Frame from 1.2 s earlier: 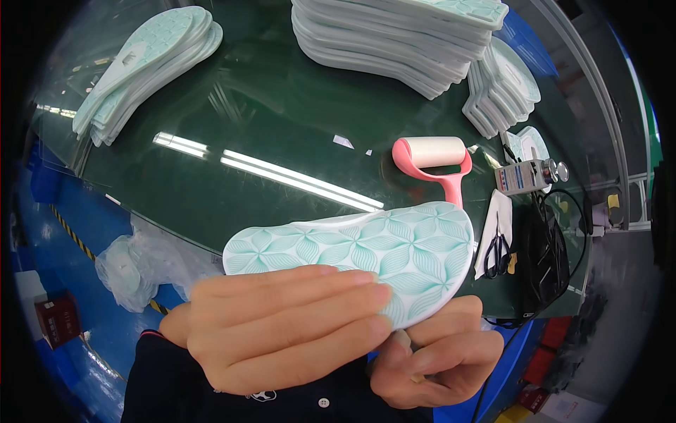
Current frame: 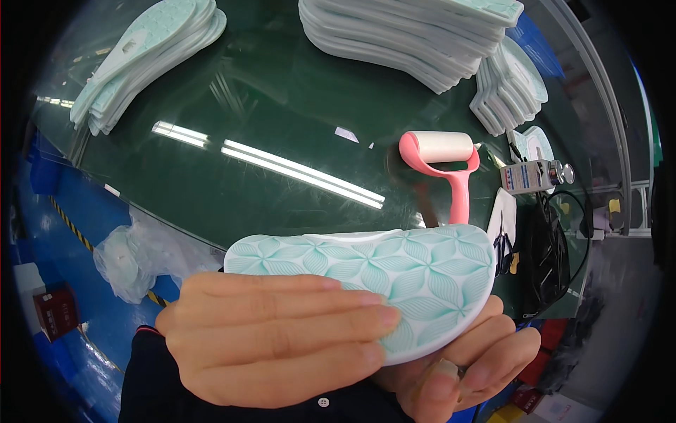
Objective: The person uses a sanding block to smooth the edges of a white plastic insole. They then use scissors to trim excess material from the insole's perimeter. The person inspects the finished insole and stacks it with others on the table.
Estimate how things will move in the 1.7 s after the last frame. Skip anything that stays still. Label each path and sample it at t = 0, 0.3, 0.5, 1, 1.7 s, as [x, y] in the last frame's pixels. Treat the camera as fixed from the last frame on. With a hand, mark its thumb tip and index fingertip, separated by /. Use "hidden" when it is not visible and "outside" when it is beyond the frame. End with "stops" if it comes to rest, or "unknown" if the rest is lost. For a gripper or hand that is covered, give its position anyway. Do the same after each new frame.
pair of white and mint patterned insoles: [364, 283] [349, 264] [360, 274] [356, 277] [366, 313]
small tan sanding block: [451, 368] [482, 336] [523, 250] [487, 199] [487, 199]
left hand: [352, 352]/[354, 343] [330, 341]/[335, 327] [310, 330]/[325, 319] [324, 322]/[348, 298] [353, 352]/[356, 292]
right hand: [440, 368]/[483, 360] [441, 299]/[488, 307] [512, 228]/[521, 231] [417, 328]/[486, 276] [381, 341]/[411, 317]

